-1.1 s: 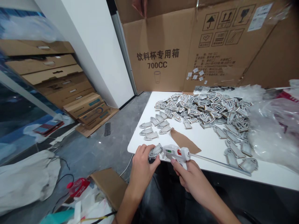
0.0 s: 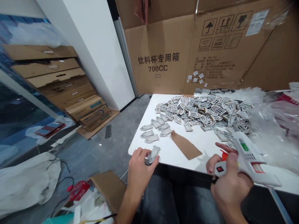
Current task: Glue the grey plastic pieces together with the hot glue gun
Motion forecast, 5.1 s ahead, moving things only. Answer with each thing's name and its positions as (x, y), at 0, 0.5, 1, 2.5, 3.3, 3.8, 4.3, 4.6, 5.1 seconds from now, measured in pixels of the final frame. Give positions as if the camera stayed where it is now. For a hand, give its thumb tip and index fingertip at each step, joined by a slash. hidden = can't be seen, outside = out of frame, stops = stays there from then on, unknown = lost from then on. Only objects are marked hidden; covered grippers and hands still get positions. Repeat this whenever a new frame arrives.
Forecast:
white hot glue gun: (250, 159) (215, 137) (210, 137) (251, 154) (236, 150) (223, 145) (197, 139) (189, 142) (188, 140)
grey fish-shaped plastic piece: (153, 154) (153, 146) (153, 141) stops
grey fish-shaped plastic piece: (233, 161) (233, 161) (233, 161) hidden (174, 158) (170, 159) (166, 155) (166, 156) (161, 155)
left hand: (155, 156)/(152, 154) (152, 149)/(150, 144) (153, 145)/(149, 138) (221, 155)/(223, 153) (171, 159)/(175, 157) (172, 166)/(172, 164) (159, 163)/(167, 159) (164, 164)/(166, 160) (159, 163)/(162, 158)
right hand: (230, 150)/(216, 145) (206, 137)/(198, 141) (201, 138)/(194, 141) (235, 153)/(226, 151) (223, 150)/(214, 149) (211, 147)/(201, 147) (194, 143)/(189, 153) (190, 145)/(185, 159) (187, 146)/(184, 156)

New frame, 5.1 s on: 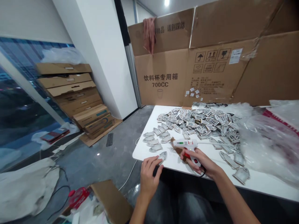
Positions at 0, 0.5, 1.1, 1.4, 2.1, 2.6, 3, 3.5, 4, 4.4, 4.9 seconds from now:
white hot glue gun: (185, 145) (188, 144) (187, 145) (187, 144) (187, 151) (184, 179) (180, 184) (180, 190) (178, 191) stops
grey fish-shaped plastic piece: (162, 157) (162, 159) (162, 159) (163, 158) (161, 163) (155, 166) (155, 164) (157, 167) stops
left hand: (160, 165)/(163, 161) (162, 167)/(163, 162) (161, 167)/(163, 161) (161, 166)/(163, 161) (159, 169)/(162, 165) (155, 166)/(155, 165) (158, 165)/(155, 165) (158, 168)/(157, 167) (158, 169)/(158, 170) stops
right hand: (184, 150)/(182, 159) (187, 148)/(184, 157) (186, 150)/(183, 159) (186, 150)/(183, 159) (186, 155)/(183, 165) (178, 185)/(174, 190) (173, 190)/(171, 196) (173, 193)/(173, 203) (170, 194)/(173, 206) (172, 195)/(172, 201) (171, 195)/(172, 205)

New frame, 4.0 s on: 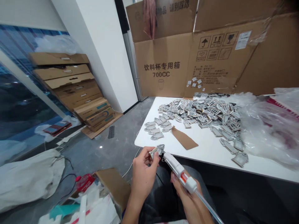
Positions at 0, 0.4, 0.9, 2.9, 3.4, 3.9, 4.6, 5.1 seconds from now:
white hot glue gun: (178, 171) (178, 171) (178, 171) hidden (198, 169) (181, 172) (179, 175) (178, 174)
grey fish-shaped plastic piece: (157, 151) (158, 151) (157, 151) (156, 151) (151, 152) (153, 154) stops
left hand: (159, 152)/(159, 153) (159, 152)/(159, 153) (159, 152)/(159, 153) (156, 150)/(156, 151) (156, 151)/(158, 148) (158, 153)/(155, 148) stops

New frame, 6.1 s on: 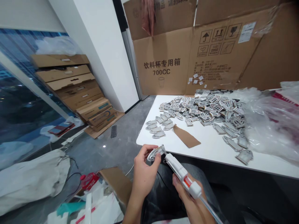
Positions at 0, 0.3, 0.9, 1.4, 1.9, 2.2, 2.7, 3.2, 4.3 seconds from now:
white hot glue gun: (181, 174) (181, 174) (181, 174) (181, 174) (181, 174) (181, 173) (189, 177) (195, 178) (182, 176)
right hand: (172, 175)/(172, 183) (172, 176)/(172, 183) (173, 175)/(173, 186) (176, 174)/(173, 186) (176, 175)/(176, 187) (175, 175)/(175, 186) (181, 175)/(180, 185) (183, 178)/(181, 180) (175, 175)/(175, 190)

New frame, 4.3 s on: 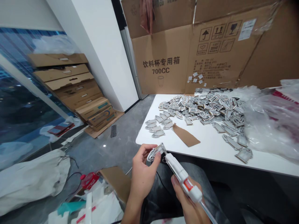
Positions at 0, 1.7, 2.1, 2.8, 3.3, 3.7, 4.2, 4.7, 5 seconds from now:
white hot glue gun: (181, 175) (204, 166) (201, 160) (199, 164) (203, 165) (210, 171) (215, 172) (213, 170) (209, 168)
grey fish-shaped plastic piece: (156, 152) (154, 149) (135, 133) (144, 136) stops
grey fish-shaped plastic piece: (232, 142) (232, 142) (232, 142) (232, 142) (232, 142) (232, 142) (218, 139) (170, 142) (165, 146)
left hand: (160, 152)/(158, 149) (158, 148)/(153, 145) (140, 134)/(136, 131) (147, 136)/(147, 135) (176, 128)/(177, 129) (212, 130)/(215, 130) (218, 140)/(220, 135) (169, 140)/(173, 140) (163, 147)/(167, 147)
right hand: (174, 175)/(174, 190) (192, 168)/(185, 167) (192, 163)/(187, 163) (191, 167)/(186, 166) (194, 166)/(188, 162) (200, 169)/(191, 161) (204, 170)/(199, 161) (203, 168)/(198, 161) (199, 168)/(194, 164)

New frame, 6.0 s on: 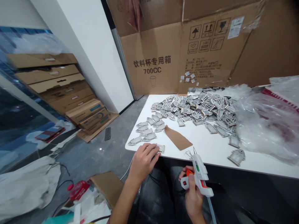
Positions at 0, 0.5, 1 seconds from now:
white hot glue gun: (201, 174) (194, 175) (184, 176)
left hand: (158, 153)/(161, 150) (152, 157)/(156, 150) (155, 152)/(154, 150)
right hand: (190, 173)/(186, 169) (185, 178)/(180, 173) (177, 181)/(171, 177)

